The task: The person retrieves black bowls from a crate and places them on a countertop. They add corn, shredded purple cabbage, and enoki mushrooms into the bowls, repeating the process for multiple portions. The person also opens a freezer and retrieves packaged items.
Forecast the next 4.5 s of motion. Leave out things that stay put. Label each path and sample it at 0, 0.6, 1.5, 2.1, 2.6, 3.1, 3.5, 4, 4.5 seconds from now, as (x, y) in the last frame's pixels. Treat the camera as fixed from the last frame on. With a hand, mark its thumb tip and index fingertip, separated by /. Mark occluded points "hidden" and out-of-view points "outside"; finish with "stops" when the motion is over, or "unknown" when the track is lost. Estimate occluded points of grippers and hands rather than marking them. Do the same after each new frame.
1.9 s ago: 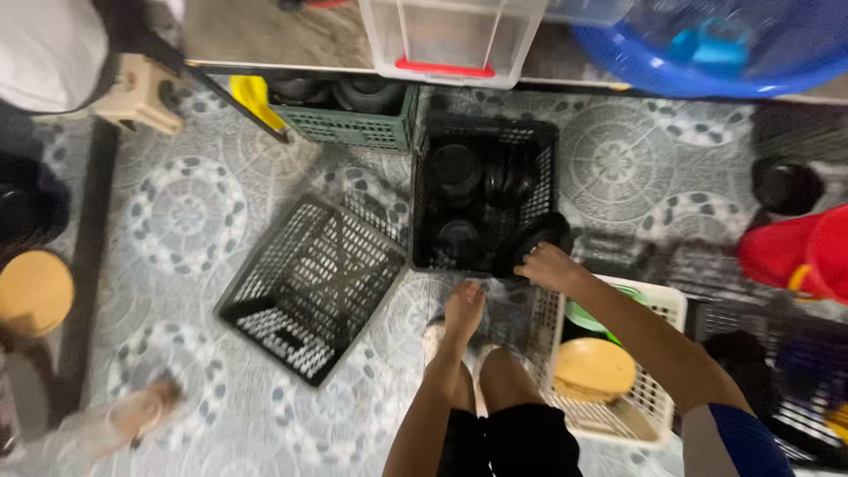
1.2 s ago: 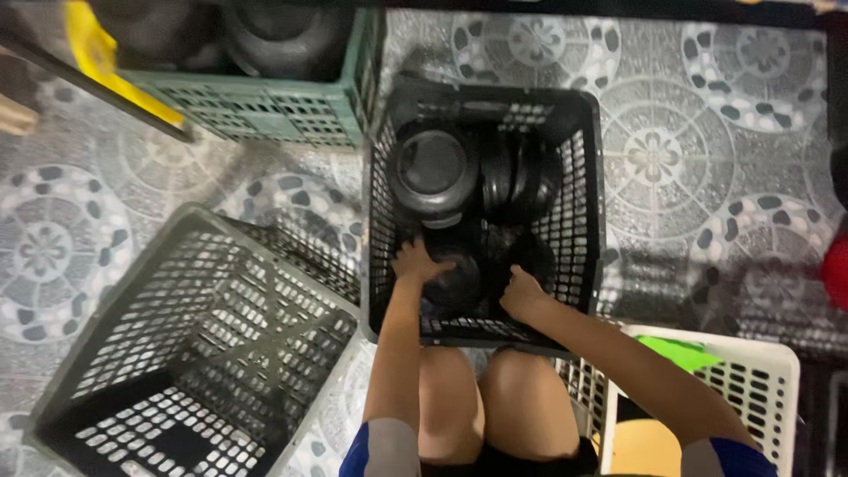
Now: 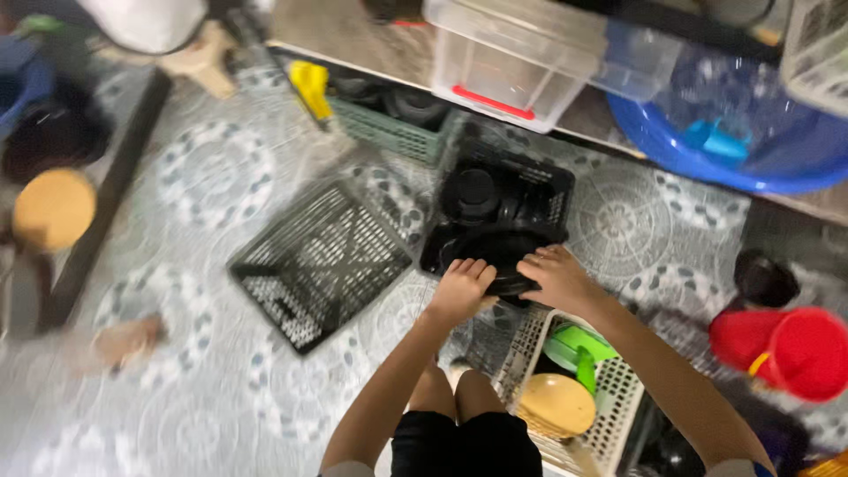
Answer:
black bowl with handles: (505, 257) (188, 401) outside outside hidden hidden hidden hidden hidden
left hand: (493, 301)/(491, 273) (262, 418)/(243, 412) outside outside outside unknown
right hand: (522, 299)/(520, 271) (295, 382)/(267, 370) outside outside outside unknown

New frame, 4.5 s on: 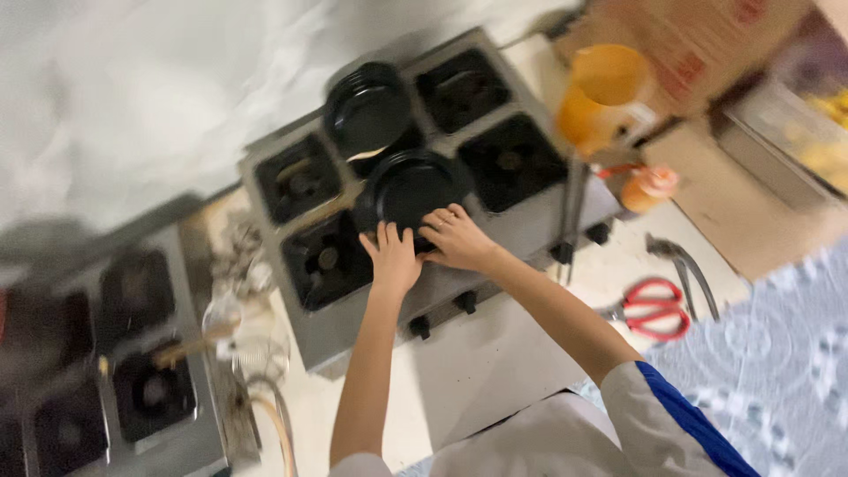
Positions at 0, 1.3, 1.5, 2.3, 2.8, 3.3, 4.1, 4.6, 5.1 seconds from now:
black bowl with handles: (415, 197) (418, 224) stops
corn cob slice: hidden hidden outside (723, 208) (467, 209) (428, 237) (419, 244) stops
left hand: (414, 254)/(407, 232) outside/(827, 211) outside/(833, 211) (697, 222)/(693, 203) (460, 238)/(441, 226) (434, 278)/(414, 264) (760, 271)/(740, 230) outside outside
right hand: (426, 258)/(422, 233) outside outside (694, 211)/(692, 193) (473, 211)/(463, 195) (432, 227)/(433, 224) (777, 232)/(751, 227) outside outside

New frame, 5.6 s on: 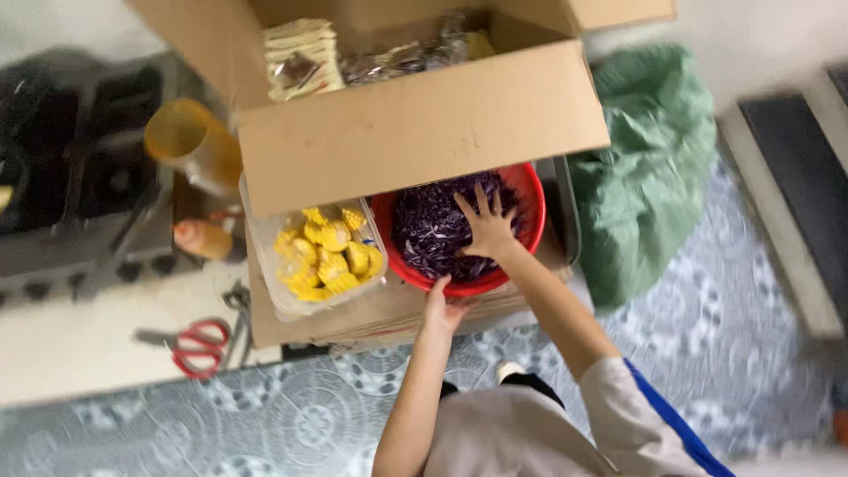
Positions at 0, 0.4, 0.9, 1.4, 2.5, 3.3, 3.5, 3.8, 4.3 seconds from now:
red colander of shredded purple cabbage: (457, 219) (465, 226) (474, 291) (367, 413) (15, 390) outside outside outside outside
handful of shredded purple cabbage: hidden hidden hidden hidden (48, 321) outside (79, 144) (87, 165) (90, 169)
left hand: (448, 279)/(447, 275) (450, 289)/(446, 277) (453, 352)/(452, 344) (395, 446)/(394, 432) (144, 410)/(153, 392) outside/(12, 335) (3, 352)/(18, 338) (15, 355)/(28, 347) (26, 361)/(36, 353)
right hand: (461, 256)/(457, 195) (477, 238)/(459, 212) (486, 305)/(451, 269) (376, 375)/(351, 368) (38, 329)/(28, 309) outside (65, 136)/(61, 119) (80, 172)/(66, 140) (97, 177)/(91, 156)

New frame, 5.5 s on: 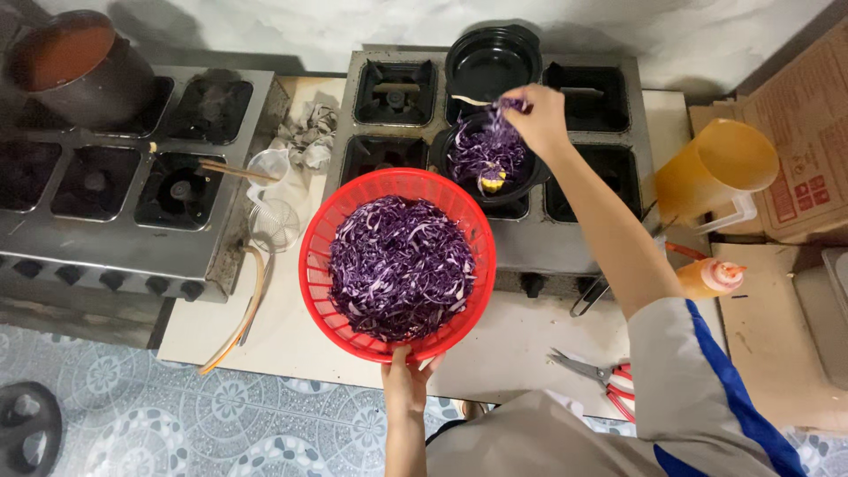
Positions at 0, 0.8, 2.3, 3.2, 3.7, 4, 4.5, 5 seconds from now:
red colander of shredded purple cabbage: (398, 264) (397, 260) (392, 272) (667, 452) outside outside outside outside
left hand: (408, 347)/(407, 331) (408, 343)/(408, 332) (401, 355)/(396, 340) outside/(578, 471) outside outside outside outside
right hand: (505, 110)/(504, 98) (381, 224)/(382, 220) (466, 245)/(480, 209) (787, 467)/(781, 446) outside outside outside outside

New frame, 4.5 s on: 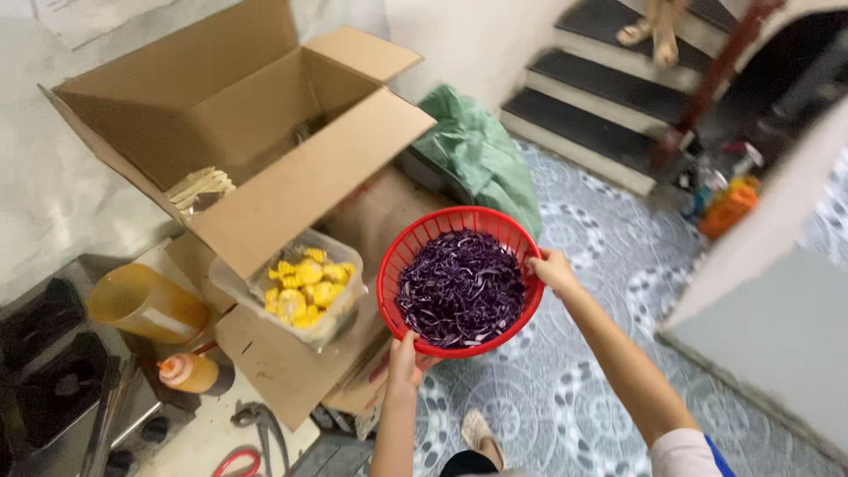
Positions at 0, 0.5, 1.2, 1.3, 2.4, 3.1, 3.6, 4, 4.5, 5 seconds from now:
corn cob slice: hidden hidden hidden hidden (294, 264) outside (34, 462) outside (1, 422) outside
red colander of shredded purple cabbage: (460, 281) (416, 238) (386, 214) stops
left hand: (415, 329)/(414, 319) (404, 297)/(389, 290) (387, 280)/(377, 273) (376, 288)/(355, 282) (327, 312)/(318, 308) outside outside outside (1, 472)/outside (18, 475)/outside
right hand: (523, 255)/(517, 252) (472, 234)/(468, 232) (400, 227)/(395, 211) (374, 244)/(367, 235) (308, 283)/(278, 263) outside (67, 445)/(55, 441) (1, 405)/outside (60, 411)/(62, 408) outside

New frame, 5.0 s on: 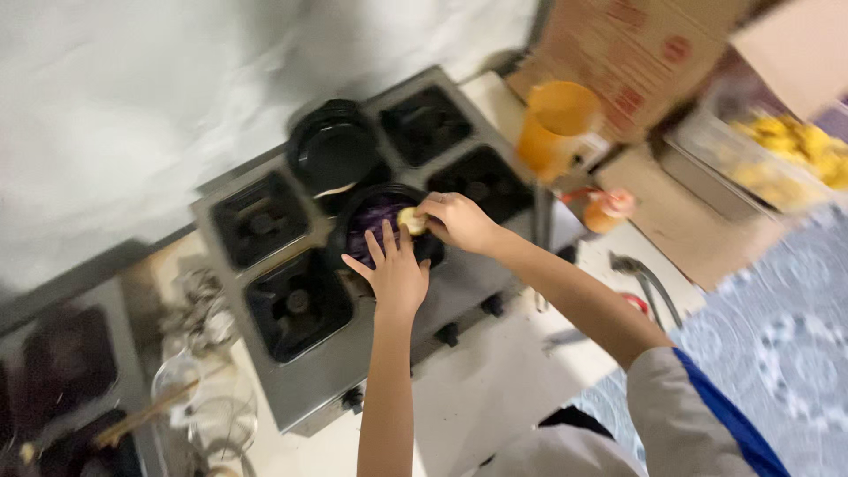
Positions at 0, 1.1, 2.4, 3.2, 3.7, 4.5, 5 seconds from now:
corn cob slice: (412, 220) (405, 229) outside outside stops
clear plastic tub of corn slices: (768, 148) (768, 148) (768, 148) (725, 151) (697, 169) (755, 153) (733, 166)
clear packet of enoki mushrooms: hidden hidden hidden hidden hidden (707, 137) (681, 155)
left hand: (425, 265)/(400, 229) (432, 300)/(399, 268) (824, 209)/(809, 171) (716, 185)/(685, 171) (738, 214)/(676, 181) (726, 142)/(711, 119) (709, 144)/(692, 141)
right hand: (430, 225)/(423, 217) (415, 224)/(406, 214) outside (705, 138)/(687, 118) (620, 128)/(605, 122) (709, 141)/(702, 142) (657, 138)/(647, 134)

